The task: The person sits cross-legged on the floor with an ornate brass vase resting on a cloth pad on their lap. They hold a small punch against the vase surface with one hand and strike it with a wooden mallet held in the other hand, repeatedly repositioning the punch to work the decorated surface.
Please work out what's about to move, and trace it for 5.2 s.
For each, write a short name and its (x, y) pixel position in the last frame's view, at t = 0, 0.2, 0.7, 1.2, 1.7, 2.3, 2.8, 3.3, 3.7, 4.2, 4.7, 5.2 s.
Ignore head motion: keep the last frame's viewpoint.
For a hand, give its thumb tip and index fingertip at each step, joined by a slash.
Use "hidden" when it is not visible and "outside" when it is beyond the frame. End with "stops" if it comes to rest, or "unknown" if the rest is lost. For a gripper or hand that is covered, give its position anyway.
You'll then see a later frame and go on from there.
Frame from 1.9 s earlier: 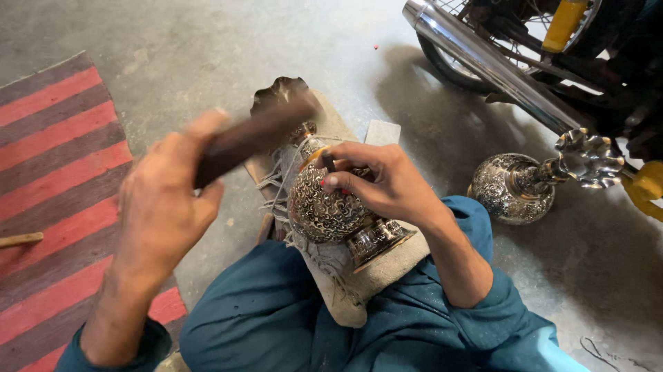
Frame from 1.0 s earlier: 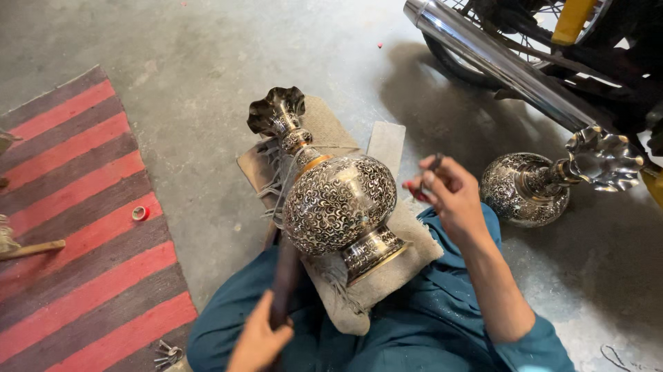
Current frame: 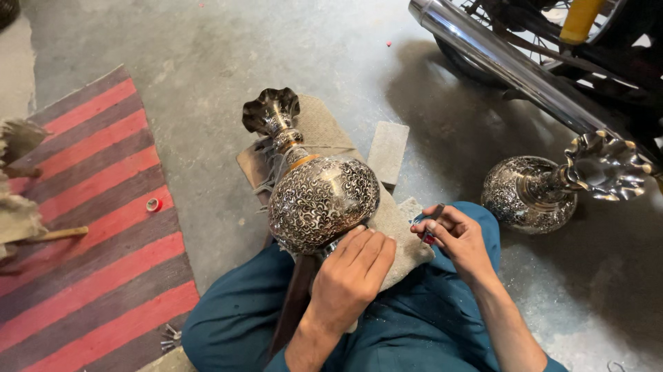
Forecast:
dark wooden mallet: (293, 305) (293, 305) (293, 305) (288, 314) (272, 309) (210, 265) (205, 211) (208, 225) (202, 208) (209, 228) (206, 221) (202, 218)
small metal punch: (431, 220) (432, 221) (423, 212) (366, 199) (328, 190) (320, 188) (319, 187) (319, 187) (318, 187) (317, 191) (314, 193) (312, 195)
left hand: (384, 260)/(388, 239) (382, 259)/(385, 242) (359, 258)/(371, 249) (298, 296)/(285, 279) (296, 312)/(281, 306) (234, 280)/(200, 246) (207, 248)/(187, 171) (194, 235)/(204, 175) (201, 244)/(196, 178) (204, 237)/(203, 180) (207, 237)/(189, 178) (207, 242)/(176, 180)
right hand: (427, 221)/(423, 211) (428, 222)/(424, 212) (421, 216)/(417, 200) (361, 213)/(355, 198) (327, 205)/(317, 188) (318, 203)/(310, 184) (315, 201)/(310, 180) (315, 203)/(307, 179) (315, 201)/(308, 180) (314, 203)/(305, 184) (313, 203)/(303, 185) (313, 208)/(299, 188)

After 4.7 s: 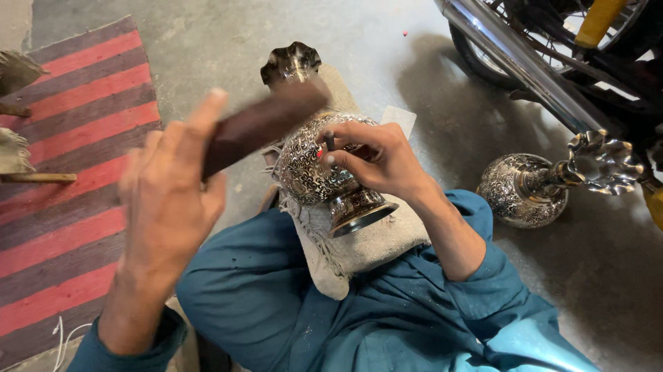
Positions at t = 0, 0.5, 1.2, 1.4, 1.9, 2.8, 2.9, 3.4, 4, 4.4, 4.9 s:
dark wooden mallet: (230, 145) (226, 142) (231, 159) (234, 162) (235, 162) (228, 162) (216, 162) (241, 146) (239, 132) (234, 139) (237, 130)
left hand: (223, 169)/(218, 98) (222, 174)/(205, 99) (218, 179)/(222, 118) (222, 181)/(210, 118) (216, 175)/(216, 122) (211, 187)/(217, 130) (215, 189)/(203, 134) (229, 181)/(218, 113) (231, 164)/(236, 84) (223, 169)/(235, 93) (231, 170)/(227, 91)

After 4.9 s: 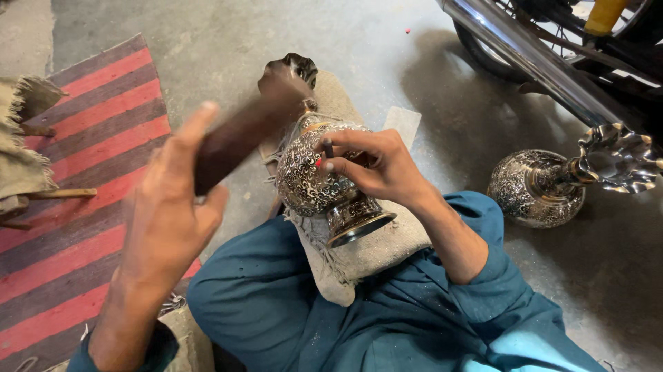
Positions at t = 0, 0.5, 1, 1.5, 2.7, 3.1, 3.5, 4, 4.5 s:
dark wooden mallet: (225, 151) (226, 164) (231, 171) (232, 177) (217, 175) (205, 176) (204, 198) (192, 196) (268, 259)
small metal punch: (329, 151) (327, 152) (325, 154) (324, 156) (323, 156) (324, 155) (326, 153) (358, 118) (325, 148)
left hand: (224, 188)/(213, 113) (216, 193)/(219, 130) (209, 186)/(220, 130) (225, 195)/(223, 136) (235, 199)/(214, 137) (224, 197)/(201, 137) (265, 202)/(220, 162) (210, 204)/(179, 169) (305, 253)/(287, 246)
right hand: (327, 165)/(318, 144) (326, 169)/(316, 146) (324, 171)/(314, 149) (325, 170)/(313, 153) (327, 170)/(313, 154) (326, 168)/(311, 152) (325, 170)/(314, 148) (354, 132)/(345, 117) (331, 165)/(313, 145)

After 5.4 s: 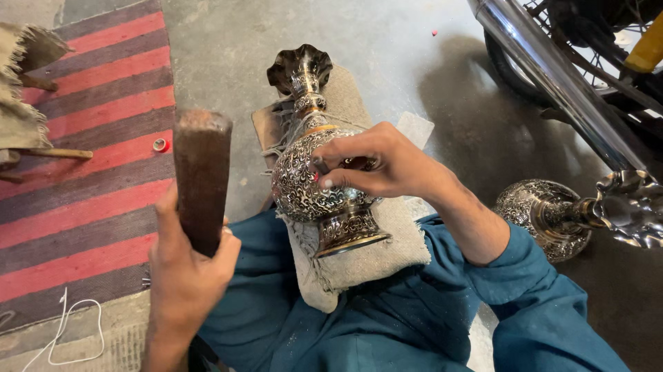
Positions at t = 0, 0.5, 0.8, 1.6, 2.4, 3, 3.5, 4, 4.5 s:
dark wooden mallet: (203, 205) (232, 194) (223, 191) (202, 194) (216, 181) (201, 184) (222, 177) (206, 175) (183, 165)
left hand: (227, 230)/(186, 174) (218, 216)/(209, 154) (217, 213)/(202, 151) (215, 217)/(186, 162) (212, 208)/(203, 143) (213, 208)/(183, 149) (215, 200)/(202, 133) (209, 199)/(197, 133) (211, 198)/(177, 135)

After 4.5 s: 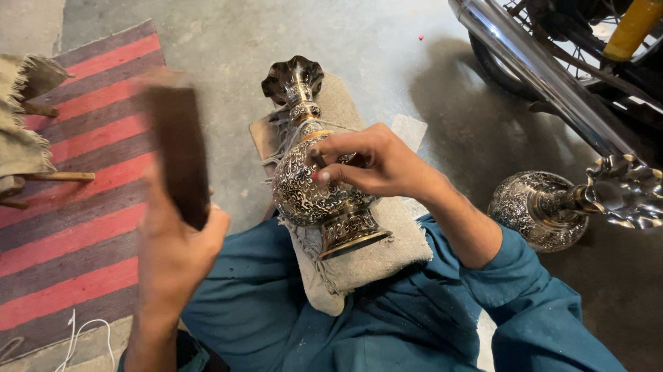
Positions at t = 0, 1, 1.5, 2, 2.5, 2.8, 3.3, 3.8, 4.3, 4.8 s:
dark wooden mallet: (186, 176) (200, 312) (203, 304) (207, 304) (212, 294) (217, 251) (226, 164) (239, 142) (211, 145) (210, 135)
small metal punch: (319, 161) hidden hidden hidden (361, 168) (333, 166) (327, 163) (325, 161) (323, 162) (320, 160)
left hand: (215, 207)/(180, 148) (220, 306)/(200, 292) (220, 297)/(206, 294) (222, 291)/(201, 282) (232, 289)/(211, 280) (247, 269)/(223, 236) (217, 197)/(215, 132) (214, 172)/(236, 109) (200, 158)/(226, 104) (199, 153)/(216, 95)

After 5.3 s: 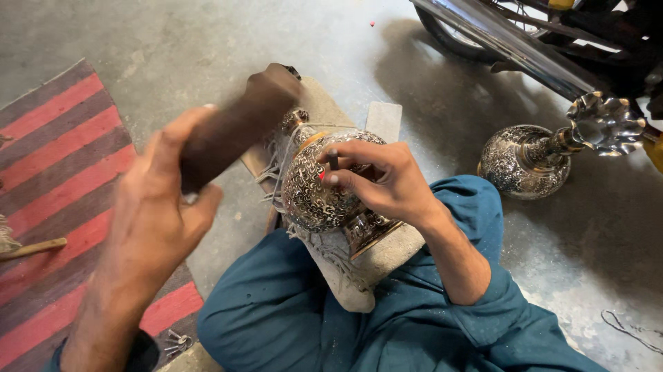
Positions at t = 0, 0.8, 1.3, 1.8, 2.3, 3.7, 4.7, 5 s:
dark wooden mallet: (212, 150) (230, 146) (217, 153) (214, 149) (213, 148) (221, 225) (227, 202) (206, 199)
small metal punch: (334, 162) (339, 155) (337, 157) (336, 157) (336, 157) (323, 164) (316, 167) (314, 166)
left hand: (207, 183)/(220, 119) (217, 187)/(213, 108) (211, 167)/(231, 109) (209, 163)/(222, 108) (205, 161)/(221, 106) (247, 244)/(218, 209) (228, 225)/(208, 168) (223, 216)/(195, 162)
right hand: (333, 178)/(324, 160) (332, 172)/(331, 149) (330, 174)/(329, 152) (330, 175)/(329, 153) (331, 175)/(328, 155) (326, 183)/(309, 158) (322, 188)/(303, 164) (322, 187)/(301, 162)

